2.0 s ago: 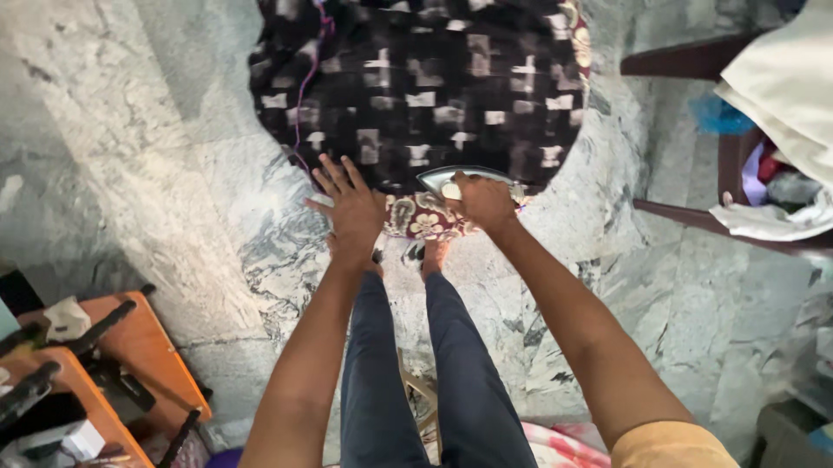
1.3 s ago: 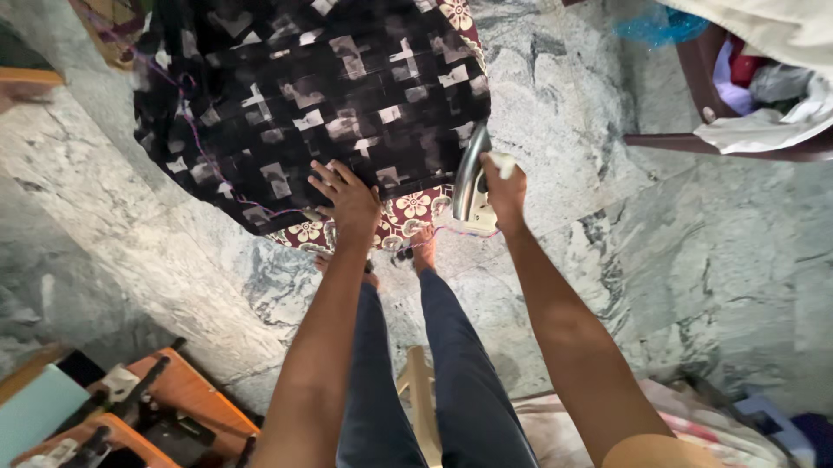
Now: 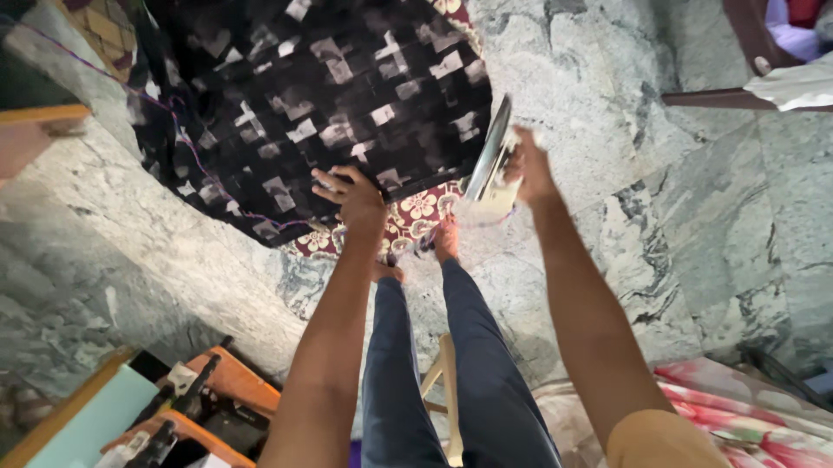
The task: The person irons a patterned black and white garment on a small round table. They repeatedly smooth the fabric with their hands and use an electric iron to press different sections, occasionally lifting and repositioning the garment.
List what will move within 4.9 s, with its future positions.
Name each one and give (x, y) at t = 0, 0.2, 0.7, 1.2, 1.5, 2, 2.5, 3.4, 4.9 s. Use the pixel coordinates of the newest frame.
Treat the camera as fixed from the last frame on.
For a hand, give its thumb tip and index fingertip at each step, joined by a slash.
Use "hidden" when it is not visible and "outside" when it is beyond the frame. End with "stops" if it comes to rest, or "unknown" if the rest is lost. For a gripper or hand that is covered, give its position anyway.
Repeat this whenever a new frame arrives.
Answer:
white and steel electric iron: (495, 159) (500, 140) (449, 84) (416, 81) (395, 93) (403, 89) (428, 63) (443, 88) outside
purple power cord: (193, 149) (193, 149) (193, 149) (193, 149) (193, 149) (193, 149) (193, 149) (193, 149) outside
left hand: (372, 201)/(333, 169) (355, 207)/(331, 166) (356, 212)/(335, 175) (351, 208)/(340, 177) (353, 199)/(338, 182) (349, 199)/(338, 180) (355, 200)/(342, 183) (385, 193)/(348, 172) outside
right hand: (513, 127)/(522, 153) (513, 116)/(513, 126) (444, 72)/(472, 56) (408, 61)/(436, 58) (387, 79)/(415, 62) (398, 80)/(427, 61) (429, 33)/(456, 34) (438, 76)/(463, 61) outside

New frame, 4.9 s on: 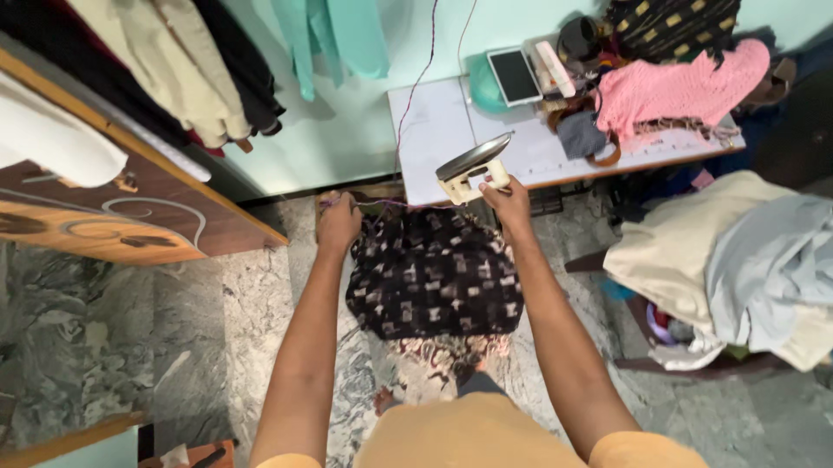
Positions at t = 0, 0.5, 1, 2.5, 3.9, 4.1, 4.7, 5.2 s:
white and steel electric iron: (474, 169) (511, 128) (508, 140) hidden hidden hidden hidden hidden
black and white patterned garment: (433, 276) (433, 276) (433, 276) (443, 261) (451, 269) (447, 260) (441, 259) (430, 253)
purple power cord: (364, 203) (420, 188) (408, 198) hidden hidden hidden hidden hidden
left hand: (357, 208)/(351, 205) (432, 204)/(418, 178) (421, 209)/(406, 195) (379, 318)/(382, 317) (424, 330)/(419, 334) (390, 330)/(394, 328) (374, 318)/(374, 317) (393, 320)/(387, 318)
right hand: (482, 185)/(488, 179) (509, 145)/(520, 142) (502, 161)/(519, 146) (495, 301)/(504, 299) (562, 283)/(565, 281) (548, 269)/(563, 263) (459, 241)/(458, 237) (480, 225)/(474, 219)

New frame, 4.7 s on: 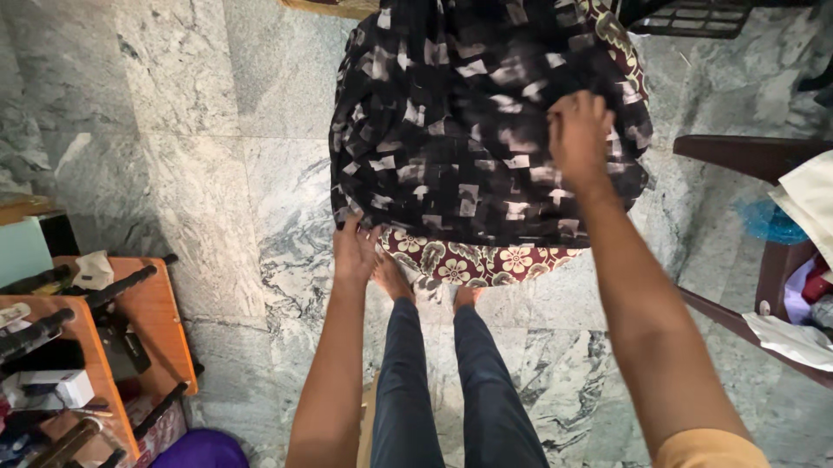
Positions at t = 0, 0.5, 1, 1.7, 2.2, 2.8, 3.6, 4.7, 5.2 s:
black and white patterned garment: (488, 127) (470, 111) (498, 110) (497, 119) (493, 115) (491, 122) (487, 122) (502, 112) (496, 107)
left hand: (356, 215)/(354, 209) (388, 231)/(377, 221) (396, 157)/(382, 139) (401, 134)/(391, 117) (402, 132)/(392, 120) (390, 147)/(380, 130) (411, 229)/(412, 215) (373, 126)/(379, 116) (379, 133)/(386, 116)
right hand: (552, 119)/(554, 111) (608, 95)/(602, 77) (656, 147)/(678, 134) (705, 150)/(722, 147) (627, 232)/(621, 226) (522, 223)/(532, 206) (454, 244)/(435, 223) (452, 181)/(448, 132) (401, 166)/(402, 126)

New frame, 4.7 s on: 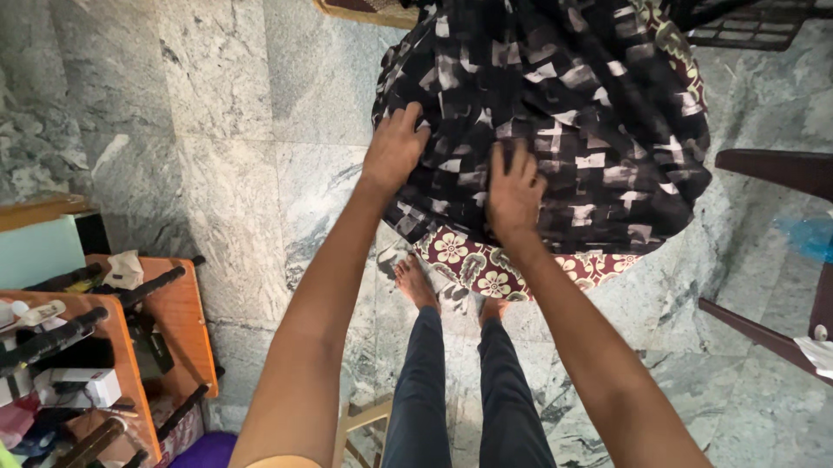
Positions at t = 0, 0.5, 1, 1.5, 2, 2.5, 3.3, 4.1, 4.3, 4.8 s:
black and white patterned garment: (544, 127) (539, 122) (529, 121) (528, 126) (530, 124) (526, 123) (530, 131) (525, 134) stops
left hand: (417, 139)/(423, 130) (423, 147)/(430, 130) (423, 144)/(421, 134) (452, 174)/(445, 123) (457, 175)/(449, 129) (461, 181)/(441, 122) (440, 226)/(423, 154) (384, 237)/(416, 216) (399, 243)/(403, 223) (458, 222)/(428, 158)
right hand: (490, 195)/(489, 147) (440, 179)/(442, 140) (493, 160)/(491, 137) (546, 138)/(547, 108) (546, 106)/(548, 99) (537, 137)/(555, 101) (501, 225)/(526, 174) (499, 224)/(523, 172) (498, 223)/(522, 171) (474, 216)/(495, 171)

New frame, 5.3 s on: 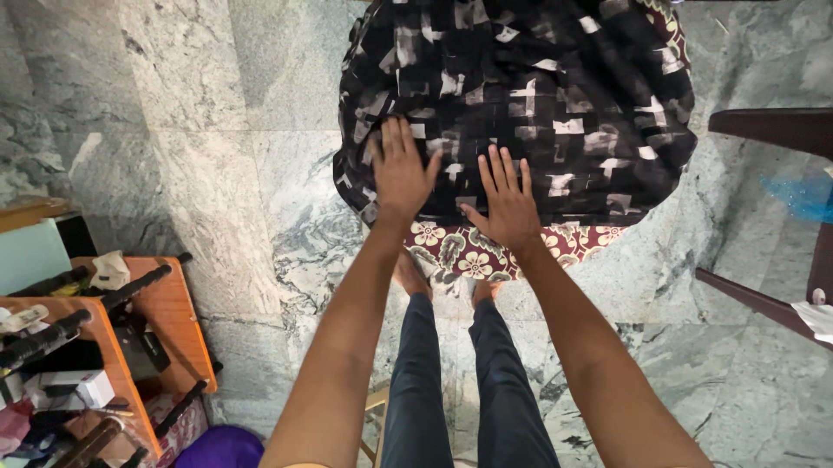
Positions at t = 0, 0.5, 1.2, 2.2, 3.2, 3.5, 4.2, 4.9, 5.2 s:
white and steel electric iron: hidden hidden hidden hidden hidden outside (607, 213) (448, 125) (430, 136)
purple power cord: hidden hidden outside outside (156, 307) (199, 341) (292, 209) (353, 219) (345, 204)
left hand: (439, 151)/(399, 117) (450, 173)/(431, 118) (623, 185)/(596, 111) (747, 100)/outside outside outside (277, 288)/(265, 296) (302, 219)/(322, 209) (339, 224)/(323, 200)
right hand: (461, 207)/(483, 156) (459, 205)/(483, 152) (746, 139)/(811, 84) outside unknown

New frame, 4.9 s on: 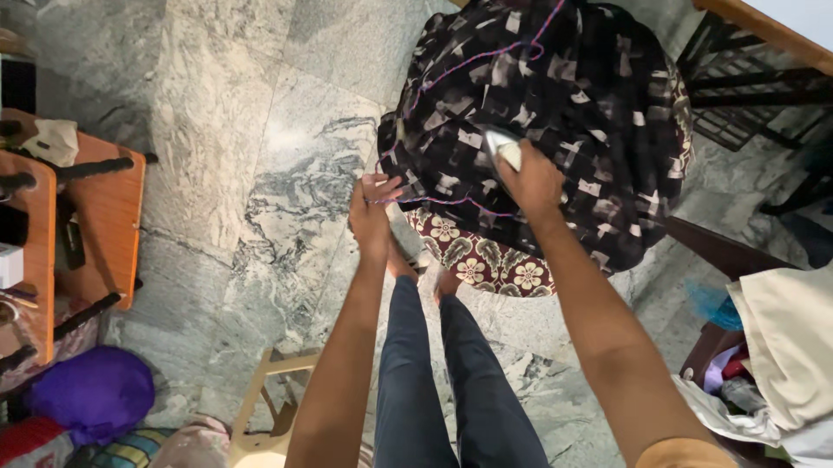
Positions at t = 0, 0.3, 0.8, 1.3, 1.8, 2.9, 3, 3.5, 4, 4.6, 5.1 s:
white and steel electric iron: (508, 156) (492, 158) (487, 166) (476, 169) (479, 172) (511, 149) (512, 159) (555, 170) (549, 224) (504, 234) (468, 230)
purple power cord: (401, 195) (397, 181) (398, 173) (404, 163) stops
left hand: (370, 180)/(385, 179) (391, 195)/(388, 172) (408, 197)/(383, 187) (404, 193)/(384, 182) (420, 205)/(394, 194) (417, 209)/(395, 198) (417, 208)/(395, 197) (415, 210)/(395, 196) (418, 207)/(400, 197) (424, 210)/(405, 198) (424, 211)/(410, 202)
right hand: (494, 161)/(518, 151) (476, 158)/(501, 150) (466, 189)/(474, 167) (459, 200)/(467, 177) (477, 205)/(473, 186) (499, 152)/(524, 133) (502, 166)/(524, 142) (540, 172)/(571, 155) (545, 224)/(563, 211) (489, 244)/(499, 221) (458, 236)/(474, 221)

